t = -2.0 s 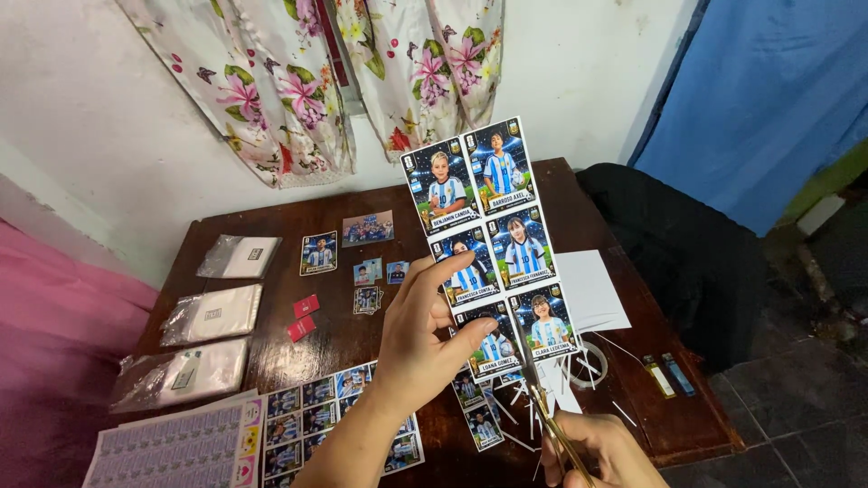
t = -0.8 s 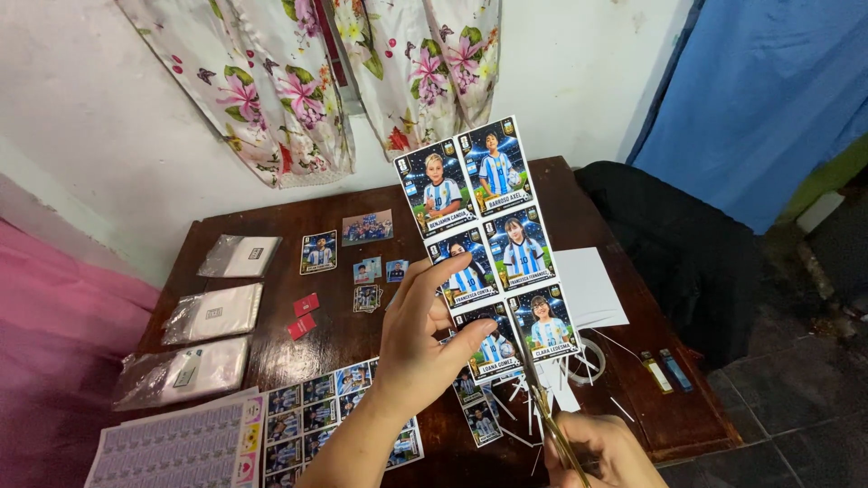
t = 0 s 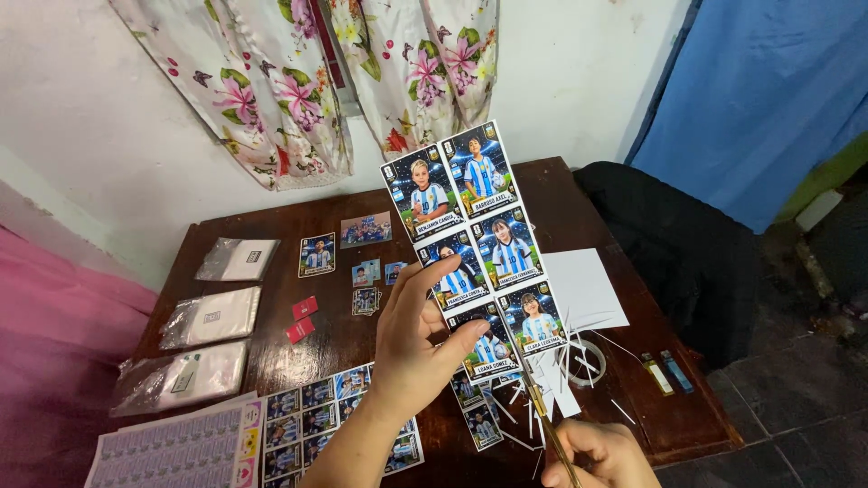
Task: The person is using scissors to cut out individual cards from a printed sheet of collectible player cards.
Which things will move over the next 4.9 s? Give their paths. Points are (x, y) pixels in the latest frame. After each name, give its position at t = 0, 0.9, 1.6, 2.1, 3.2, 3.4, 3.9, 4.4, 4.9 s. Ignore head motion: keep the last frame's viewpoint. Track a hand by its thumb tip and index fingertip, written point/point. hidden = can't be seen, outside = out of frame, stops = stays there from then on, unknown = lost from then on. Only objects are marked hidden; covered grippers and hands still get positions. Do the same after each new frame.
gold-handled scissors: (537, 403) (538, 406) (540, 411) (536, 415) (549, 403) (551, 402) (548, 403) (539, 406) (511, 410)
six-card printed sheet: (475, 253) (508, 314) (510, 308) (506, 316) (548, 355) (552, 355) (554, 360) (535, 360) (487, 366)
left hand: (479, 325)/(453, 263) (487, 352)/(476, 299) (487, 347)/(475, 294) (456, 315)/(444, 275) (504, 364)/(498, 321) (507, 362)/(499, 320) (503, 360)/(497, 319) (489, 364)/(481, 322) (452, 371)/(447, 330)
right hand: (545, 470)/(572, 472) (559, 466)/(559, 472) (534, 461)/(561, 464) (526, 460)/(572, 458) (556, 451)/(534, 438) (559, 445)/(535, 437) (557, 453)/(545, 448) (539, 454)/(556, 454) (504, 459)/(528, 452)

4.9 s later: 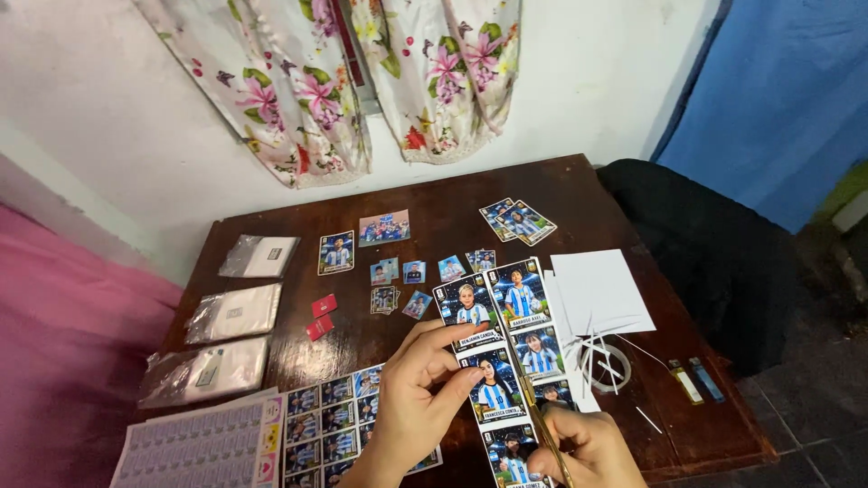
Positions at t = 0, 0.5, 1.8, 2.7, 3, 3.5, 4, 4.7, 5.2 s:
gold-handled scissors: (534, 411) (518, 408) (520, 412) (683, 285) (710, 373) hidden hidden (751, 379) (760, 393)
six-card printed sheet: (514, 366) (496, 377) (473, 419) (481, 390) stops
white paper sheet: (601, 291) (601, 291) (601, 291) (604, 289) (598, 295) (598, 252) stops
roll of tape: (605, 367) (605, 367) (605, 367) (605, 367) (605, 367) (605, 367) (611, 364) (672, 315) (670, 302)
left hand: (475, 370)/(470, 328) (466, 384)/(459, 345) (460, 404)/(455, 384) (574, 291)/(567, 265) (567, 299)/(556, 260) (565, 242)/(554, 232) (630, 394)/(617, 388) (667, 343)/(662, 341) (625, 316)/(620, 311)
right hand: (528, 460)/(552, 454) (517, 450)/(525, 452) (502, 409)/(515, 427) (677, 310)/(687, 323) (711, 401)/(728, 416) unknown

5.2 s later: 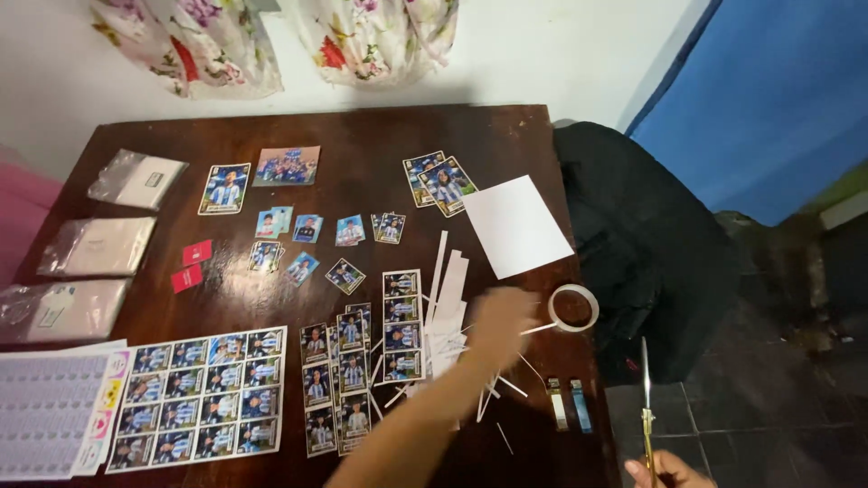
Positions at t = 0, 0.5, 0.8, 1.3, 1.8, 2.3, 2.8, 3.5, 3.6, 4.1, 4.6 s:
gold-handled scissors: (647, 418) (487, 397) (475, 402) (439, 422) (467, 426) (498, 346) (520, 315) (569, 412) (572, 426) (529, 334) (508, 338)
six-card printed sheet: (332, 388) (332, 388) (332, 388) (337, 386) (300, 383) (309, 387) stops
four-card printed strip: (401, 327) (391, 332) (377, 328) (302, 369) (288, 370) stops
pile of white paper trimmings: (446, 329) (446, 329) (446, 329) (446, 329) (446, 329) (459, 339) (471, 359) (481, 370) (483, 370) (468, 377) (474, 380)
left hand: (521, 315)/(520, 307) (407, 392)/(402, 342) (370, 360)/(373, 348) (342, 477)/(347, 418) (365, 423)/(358, 360) (468, 407)/(439, 360) (465, 369)/(454, 325) outside/(480, 433) (469, 471)/(482, 424) (418, 471)/(454, 381) (451, 443)/(465, 373)
right hand: (628, 457)/(639, 466) (480, 440)/(494, 450) (461, 448)/(475, 464) (423, 464)/(431, 483) (450, 463)/(457, 480) (481, 373)/(488, 389) (502, 344)/(506, 358) (543, 448)/(545, 461) (544, 461)/(545, 474) (508, 368)/(525, 389) (493, 371)/(511, 388)

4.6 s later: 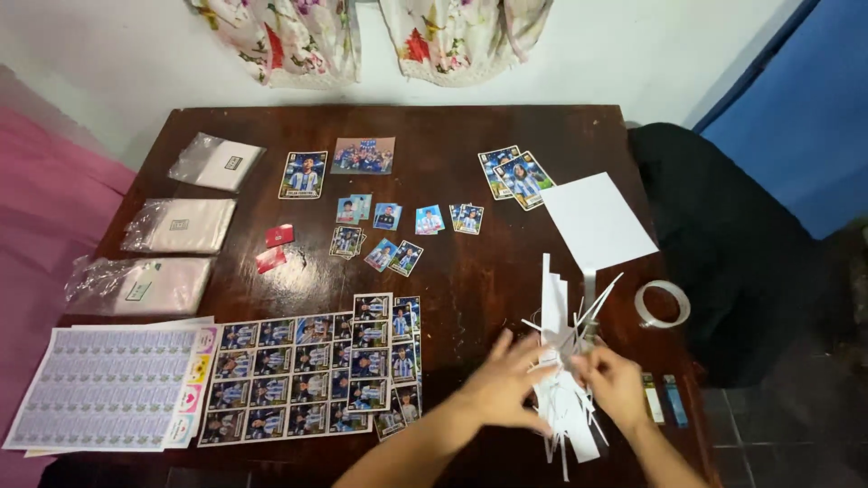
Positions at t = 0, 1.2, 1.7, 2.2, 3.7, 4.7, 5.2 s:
gold-handled scissors: (587, 329) (580, 416) (549, 427) (526, 422) (564, 440) (595, 312) (611, 295)
four-card printed strip: (370, 351) (370, 351) (364, 350) (400, 335) (531, 278) (426, 288) (427, 366)
pile of white paper trimmings: (564, 366) (531, 395) stops
left hand: (543, 426)/(553, 360) (393, 407)/(344, 352) (358, 398)/(337, 349) (387, 353)/(382, 306) (529, 408)/(509, 324) (423, 377)/(387, 301) (337, 371)/(365, 334)
right hand: (572, 361)/(590, 378) (572, 436)/(584, 451) (537, 464)/(553, 484) (513, 467)/(532, 478) outside (515, 373)/(524, 372) (572, 367)/(573, 352)

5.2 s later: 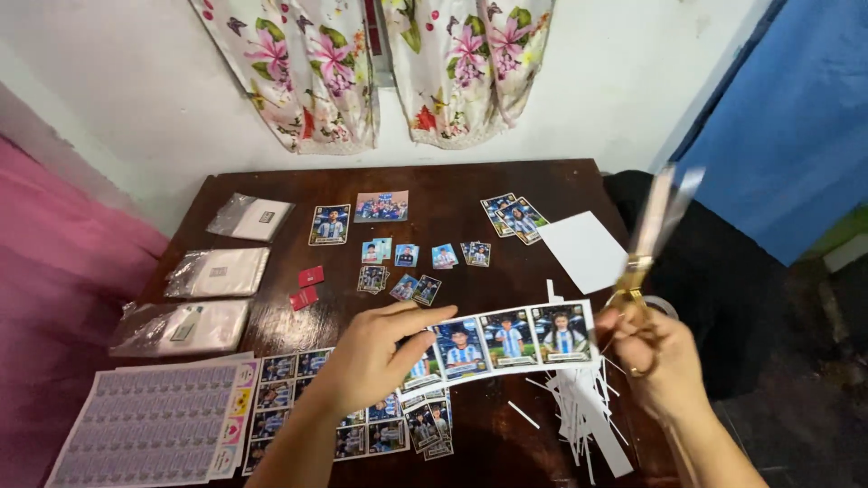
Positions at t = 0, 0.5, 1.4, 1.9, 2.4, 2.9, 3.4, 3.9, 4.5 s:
gold-handled scissors: (636, 271) (581, 280) (515, 376) (501, 373) (503, 376) (495, 377) (491, 391) (493, 379) (497, 375)
four-card printed strip: (491, 346) (445, 342) (437, 315) (428, 318) (429, 321) (432, 331) (448, 357) (458, 350) (462, 352)
left hand: (430, 338)/(450, 308) (469, 393)/(473, 358) (473, 327)/(465, 306) (462, 330)/(456, 312) (464, 332)/(460, 313) (462, 343)/(458, 326) (469, 368)/(475, 369) (478, 362)/(479, 368) (451, 364)/(453, 366)
right hand: (613, 333)/(611, 323) (544, 341)/(545, 335) (530, 437)/(531, 443) (514, 438)/(520, 441) (503, 440)/(525, 446) (501, 431)/(513, 443) (495, 426)/(506, 446) (493, 400)/(500, 421) (493, 398)/(505, 417)

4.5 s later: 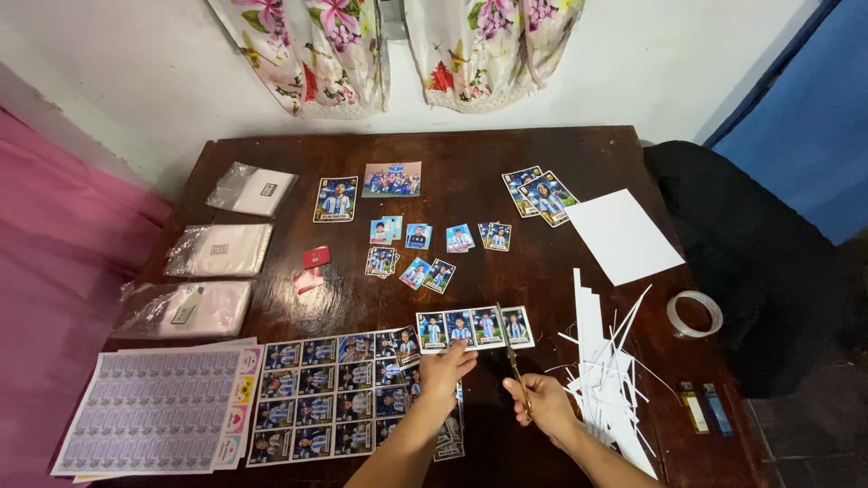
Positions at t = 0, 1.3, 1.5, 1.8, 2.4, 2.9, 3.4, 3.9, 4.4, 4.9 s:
gold-handled scissors: (511, 357) (510, 362) (509, 362) (509, 363) (511, 361) (517, 366) (508, 378) (512, 373) stops
four-card printed strip: (475, 329) (484, 315) (483, 316) (483, 318) (486, 326) (476, 334) (496, 327) stops
left hand: (463, 342)/(465, 343) (487, 328)/(488, 325) (487, 329)/(488, 327) (487, 331)/(486, 327) (491, 340)/(491, 342) (462, 347)/(459, 330) (483, 343)/(479, 325) stops
right hand: (506, 379)/(518, 399) (508, 387)/(515, 409) (506, 389)/(516, 410) (504, 392)/(515, 412) (507, 387)/(519, 408) (511, 390)/(526, 411) (508, 405)/(515, 426) (516, 392)/(516, 416) (514, 393)/(514, 416) (507, 396)/(514, 417)

